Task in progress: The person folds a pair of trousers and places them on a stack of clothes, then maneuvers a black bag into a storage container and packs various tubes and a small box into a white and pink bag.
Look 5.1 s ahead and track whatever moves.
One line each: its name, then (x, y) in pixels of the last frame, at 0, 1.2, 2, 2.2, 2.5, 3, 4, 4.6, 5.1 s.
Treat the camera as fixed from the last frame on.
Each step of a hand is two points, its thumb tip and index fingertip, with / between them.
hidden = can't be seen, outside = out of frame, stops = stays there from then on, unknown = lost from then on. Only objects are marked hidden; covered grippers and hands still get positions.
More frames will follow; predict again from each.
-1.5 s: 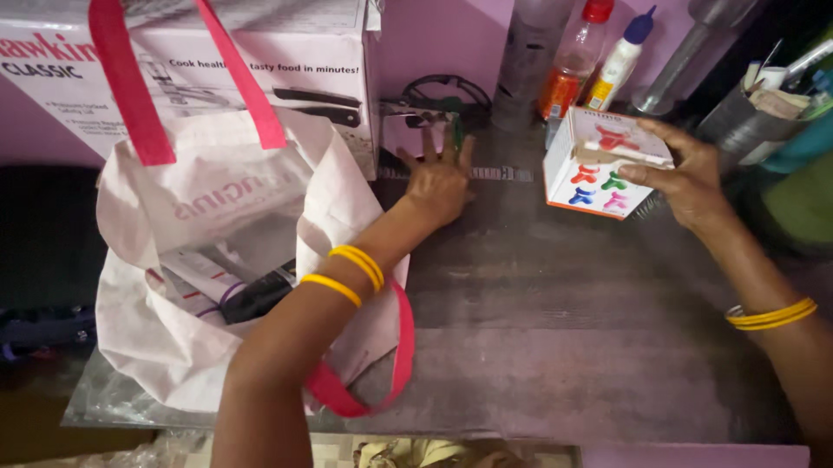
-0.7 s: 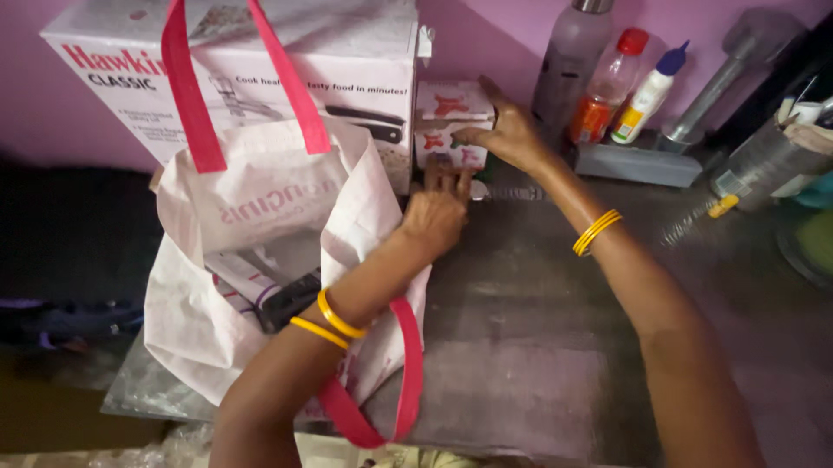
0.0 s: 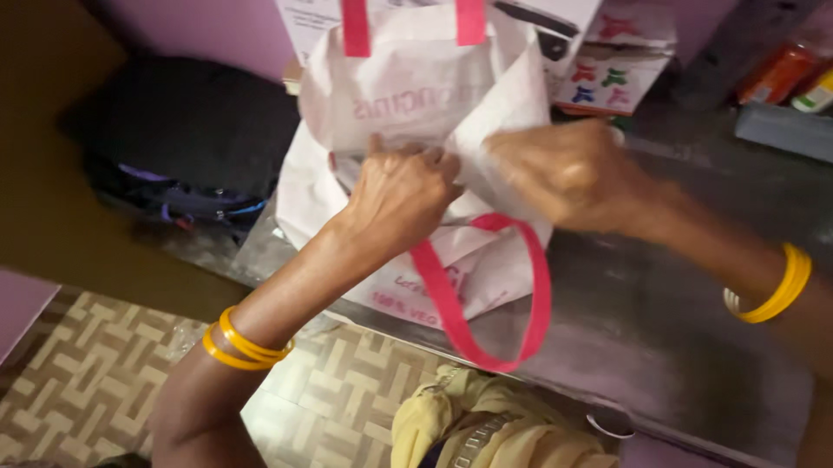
black tube with yellow dot: hidden (437, 175) outside outside outside outside (792, 269) stops
black tube with white label: hidden (438, 222) (438, 222) (438, 222) (432, 225) (421, 230) (500, 155) (812, 138) (797, 137)
left hand: (458, 187)/(446, 180) (404, 199)/(424, 133) (601, 235)/(633, 183) (591, 229)/(619, 203) (498, 209)/(513, 190) (422, 288)/(420, 261) (445, 294)/(450, 260) (458, 293)/(476, 260) (396, 306)/(394, 262)
right hand: (510, 165)/(502, 142) (445, 198)/(447, 165) outside outside outside (451, 244)/(443, 212) (519, 178)/(521, 151) (810, 145)/outside (528, 205)/(519, 179)

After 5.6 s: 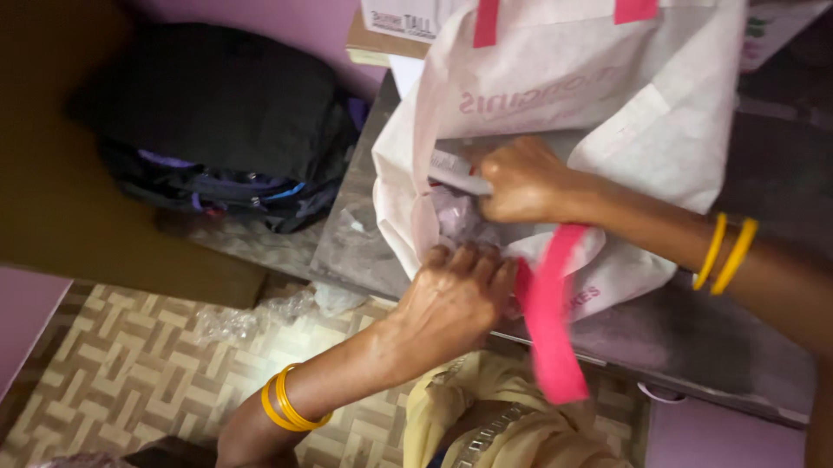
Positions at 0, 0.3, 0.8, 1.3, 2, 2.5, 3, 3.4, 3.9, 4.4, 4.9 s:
white tote bag with pink handles: (553, 149) (531, 148) (540, 148) (550, 149) (564, 171) (554, 156) (562, 152) (569, 150) (574, 158) (567, 202) (570, 209)
white tube with purple band: (458, 177) (767, 117) outside outside stops
white tube with purple band: (449, 211) (449, 211) (449, 211) (449, 211) (449, 211) (563, 196) (757, 171) outside outside stops
clear plastic wrapper: (476, 198) (476, 198) (476, 198) (476, 198) (477, 274) (565, 192) stops
left hand: (505, 309)/(502, 265) (527, 299)/(516, 253) (538, 280)/(542, 250) (497, 302)/(496, 252) (435, 299)/(434, 287) (458, 296)/(473, 256) (474, 273)/(502, 240) (526, 274)/(554, 239) (522, 291)/(522, 223) (476, 345)/(482, 303) (503, 343)/(525, 296)
right hand: (485, 202)/(477, 164) (742, 192)/(718, 142) (793, 182)/(807, 153) (581, 246)/(577, 205) (511, 300)/(505, 278) (438, 215)/(453, 204) (724, 213)/(724, 197) outside unknown

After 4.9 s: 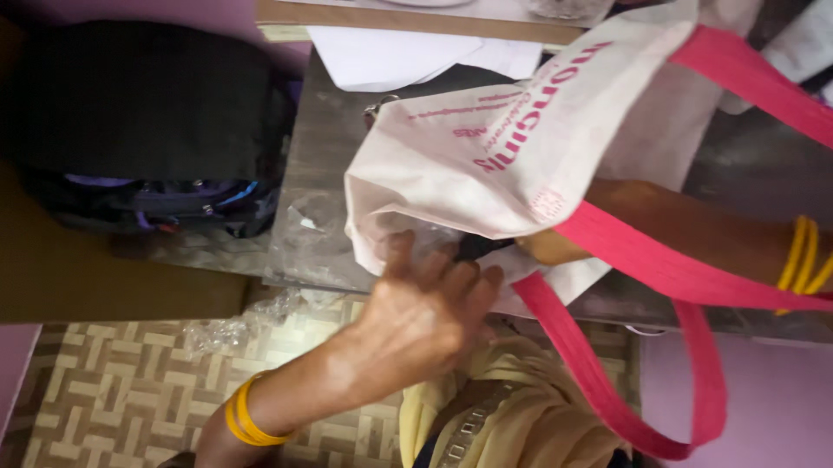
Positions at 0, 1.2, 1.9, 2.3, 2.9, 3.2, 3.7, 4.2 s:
white tote bag with pink handles: (521, 169) (638, 180) (621, 163) (588, 166) (598, 180) (587, 187) (586, 177) (562, 168)
black tube with grey emblem: (482, 246) outside outside outside stops
small purple and blue items: hidden (648, 181) hidden hidden (622, 201) (634, 197) (660, 188) (691, 178)
clear plastic wrapper: (514, 152) (514, 152) (514, 152) (514, 152) (514, 152) (514, 152) (522, 204) (554, 184)
left hand: (477, 318)/(493, 267) (615, 192)/(610, 49) (612, 191)/(613, 61) (622, 184)/(604, 18) (584, 181)/(597, 66) (524, 189)/(549, 128) (532, 141)/(528, 134) (492, 159)/(486, 153)
right hand: (548, 222)/(557, 203) outside outside (589, 236)/(574, 220) (652, 223)/(645, 202) (640, 234)/(636, 214) (564, 220)/(552, 198) (650, 190)/(655, 163)

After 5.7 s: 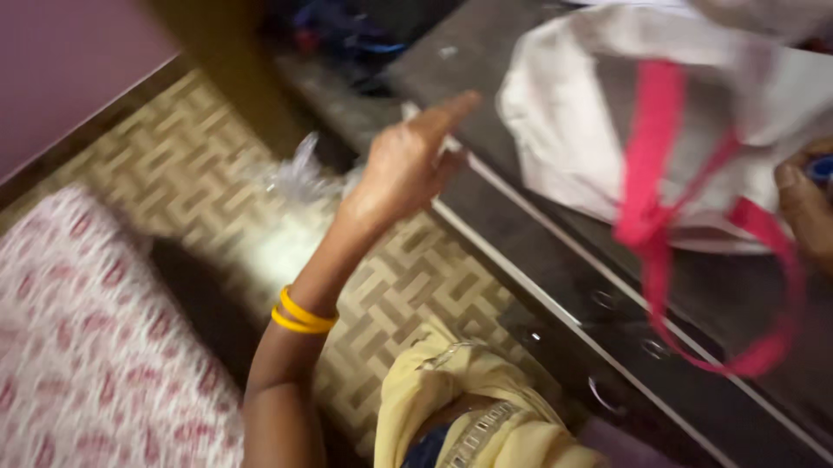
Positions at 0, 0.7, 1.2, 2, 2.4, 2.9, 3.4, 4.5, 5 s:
white tote bag with pink handles: (657, 130) (655, 109) (657, 124) (612, 114) (450, 142) (281, 161) (271, 195) (245, 199) (202, 203)
small purple and blue items: (820, 169) outside outside outside hidden hidden hidden hidden hidden
left hand: (460, 158)/(466, 99) (640, 195)/(701, 147) (541, 150)/(568, 115) (439, 94)/(439, 78) (314, 184)/(318, 130) (221, 217)/(148, 201) (178, 221)/(186, 213) (236, 169)/(242, 145) (163, 174)/(178, 146)
right hand: (750, 199)/(764, 198) (816, 284)/outside (806, 231)/outside (774, 93)/(756, 118) (538, 106)/(537, 132) (303, 122)/(298, 127) (297, 146)/(286, 144) (303, 241)/(300, 237) (289, 278)/(283, 274)

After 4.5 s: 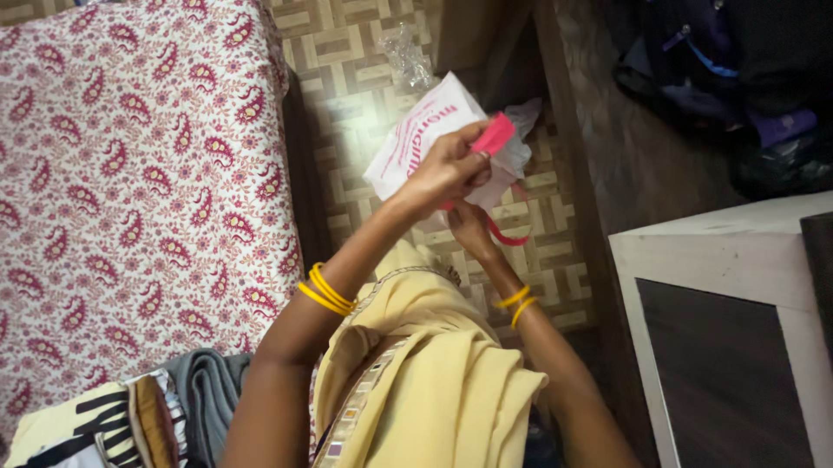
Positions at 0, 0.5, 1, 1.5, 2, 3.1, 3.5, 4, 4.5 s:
white tote bag with pink handles: (436, 149) (437, 187) (414, 154) (402, 198) (364, 182) (295, 178) (347, 155) (438, 125) (455, 164)
white pen: hidden hidden hidden (469, 188) (436, 195) hidden hidden hidden hidden
left hand: (486, 156)/(502, 125) (439, 152)/(461, 113) (446, 172)/(467, 117) (382, 140)/(390, 114) (421, 172)/(423, 152) (334, 161)/(339, 130) (254, 151)/(263, 114) (333, 175)/(343, 170) (405, 167)/(373, 87)
right hand: (451, 211)/(449, 204) (416, 237)/(411, 228) (447, 165)/(459, 162) (456, 196)/(446, 187) (428, 207)/(421, 200) (392, 196)/(404, 169) (428, 156)/(425, 148) (476, 112)/(466, 105) (526, 120)/(514, 109)

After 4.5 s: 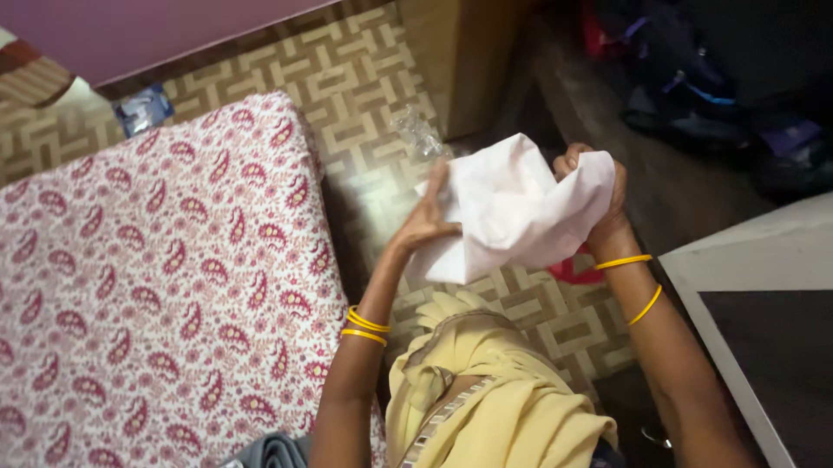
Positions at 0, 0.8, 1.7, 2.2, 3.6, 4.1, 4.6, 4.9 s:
white tote bag with pink handles: (514, 208) (563, 197) (599, 170) (731, 54) (815, 38) (824, 62) outside outside
left hand: (465, 218)/(428, 155) (522, 233)/(528, 209) (647, 114)/(655, 70) (709, 47)/(688, 2) (788, 55)/(788, 44) (776, 89)/(783, 105) (787, 88)/(788, 81) outside
right hand: (576, 160)/(563, 153) (602, 184)/(592, 177) (592, 157)/(607, 128) (765, 57)/(764, 53) (814, 84)/(812, 88) outside outside outside

